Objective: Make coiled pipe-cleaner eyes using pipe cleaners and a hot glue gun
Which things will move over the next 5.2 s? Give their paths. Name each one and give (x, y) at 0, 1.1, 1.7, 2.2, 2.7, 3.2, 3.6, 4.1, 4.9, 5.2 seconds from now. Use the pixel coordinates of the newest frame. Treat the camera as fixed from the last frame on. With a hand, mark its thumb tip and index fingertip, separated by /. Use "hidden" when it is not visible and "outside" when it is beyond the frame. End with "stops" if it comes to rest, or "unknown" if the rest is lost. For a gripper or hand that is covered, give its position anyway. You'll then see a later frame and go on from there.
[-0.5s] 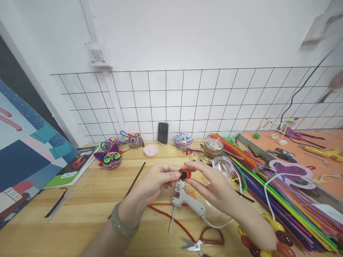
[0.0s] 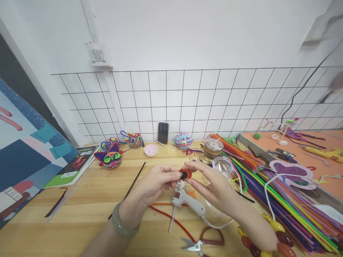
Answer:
black, orange and red pipe-cleaner coil: (185, 174) (192, 167) (194, 165) (188, 174) (188, 175) stops
left hand: (183, 175)/(183, 178) (184, 178)/(181, 191) (154, 149)/(155, 153) (183, 173)/(184, 178) (184, 175)/(183, 178) stops
right hand: (191, 181)/(185, 166) (197, 174)/(195, 156) (199, 171)/(198, 153) (194, 182)/(191, 162) (193, 182)/(189, 164) (193, 183)/(189, 164) (193, 182)/(189, 164) (193, 181)/(188, 163) stops

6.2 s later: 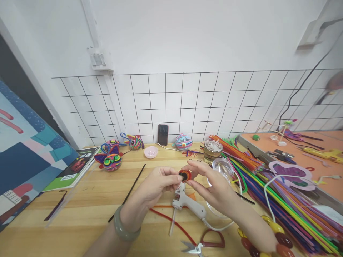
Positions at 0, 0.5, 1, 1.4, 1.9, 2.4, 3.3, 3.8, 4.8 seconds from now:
left hand: (183, 178)/(182, 183) (184, 178)/(182, 183) (184, 178)/(182, 182) (185, 178)/(182, 182) (185, 178)/(181, 181) (184, 178)/(181, 181) (187, 177)/(182, 181) (181, 168)/(185, 181) (183, 174)/(184, 182)

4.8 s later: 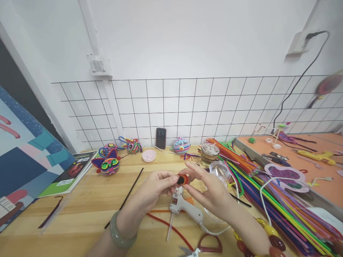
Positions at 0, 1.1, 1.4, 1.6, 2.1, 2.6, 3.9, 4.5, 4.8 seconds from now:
black, orange and red pipe-cleaner coil: (183, 179) (181, 181) (181, 181) (181, 181) (182, 181) (181, 180) (173, 168) (179, 176) (180, 176)
left hand: (180, 178)/(181, 186) (182, 179)/(179, 189) (181, 179)/(179, 189) (180, 179)/(179, 187) (180, 178)/(181, 187) (182, 179)/(179, 187) (172, 169)/(173, 170) (180, 176)/(181, 169) (182, 177)/(182, 172)
right hand: (188, 186)/(186, 163) (187, 189)/(185, 165) (187, 189)/(185, 166) (187, 189)/(185, 166) (188, 189)/(186, 164) (187, 187)/(186, 164) (190, 173)/(186, 166) (185, 177)/(184, 179) (186, 176)/(185, 177)

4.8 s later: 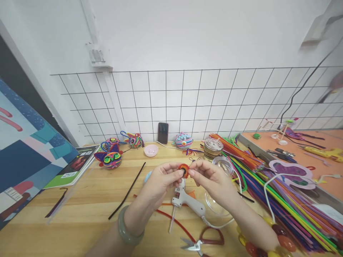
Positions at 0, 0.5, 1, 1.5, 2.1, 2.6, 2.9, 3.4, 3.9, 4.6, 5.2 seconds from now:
black, orange and red pipe-cleaner coil: (184, 171) (184, 172) (184, 172) (184, 172) (184, 173) (184, 174) (184, 175) (185, 178) (186, 177) (166, 161) (157, 153)
white hot glue gun: (185, 199) (185, 199) (185, 199) (185, 199) (185, 199) (185, 199) (185, 199) (185, 199) (185, 199) (180, 193) (192, 169)
left hand: (186, 172)/(186, 166) (187, 174)/(186, 174) (186, 174)/(187, 172) (188, 174)/(190, 173) (189, 176)/(190, 173) (189, 174)/(189, 177) (188, 175)/(189, 177) (189, 176)/(188, 176) (186, 174)/(188, 177) (167, 158)/(166, 158) (157, 151)/(156, 151)
right hand: (190, 171)/(189, 172) (191, 172)/(184, 165) (189, 172)/(182, 168) (190, 172)/(182, 167) (190, 172)/(182, 169) (189, 174)/(184, 166) (188, 172)/(183, 165) (188, 173)/(184, 163) (190, 171)/(184, 163) (187, 200)/(182, 201) (190, 176)/(189, 173)

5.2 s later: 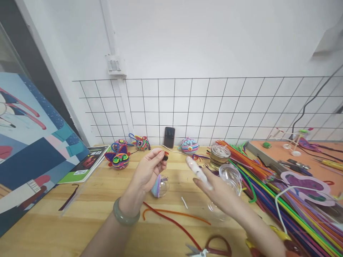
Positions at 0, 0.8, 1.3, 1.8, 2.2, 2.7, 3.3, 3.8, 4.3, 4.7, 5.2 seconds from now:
white hot glue gun: (199, 173) (204, 170) stops
right hand: (197, 180)/(196, 178) (200, 180)/(196, 186) (200, 179)/(203, 197) (201, 180)/(208, 198) (201, 180)/(203, 192) (201, 180)/(202, 191) (201, 179)/(200, 189) (202, 179)/(202, 190) (201, 180)/(201, 190) (201, 180)/(203, 192) (201, 179)/(201, 189)

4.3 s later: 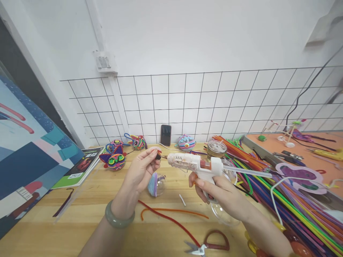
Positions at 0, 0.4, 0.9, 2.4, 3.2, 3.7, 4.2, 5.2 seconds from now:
black, orange and red pipe-cleaner coil: (158, 155) (158, 155) (160, 155) (159, 156) (154, 153) (161, 157) (174, 166) (184, 179)
white hot glue gun: (199, 167) (199, 167) (200, 166) (200, 167) (201, 168) (182, 183) (183, 188) (183, 188)
left hand: (159, 152)/(159, 151) (159, 152)/(159, 150) (160, 152)/(160, 152) (159, 153)/(160, 151) (153, 150)/(154, 150) (162, 154)/(161, 153) (175, 163)/(175, 164) (186, 175)/(187, 178)
right hand: (196, 178)/(196, 188) (196, 178)/(198, 190) (196, 177)/(196, 187) (197, 178)/(198, 188) (199, 180)/(198, 187) (194, 189)/(189, 187) (190, 181)/(183, 166) (199, 180)/(185, 180)

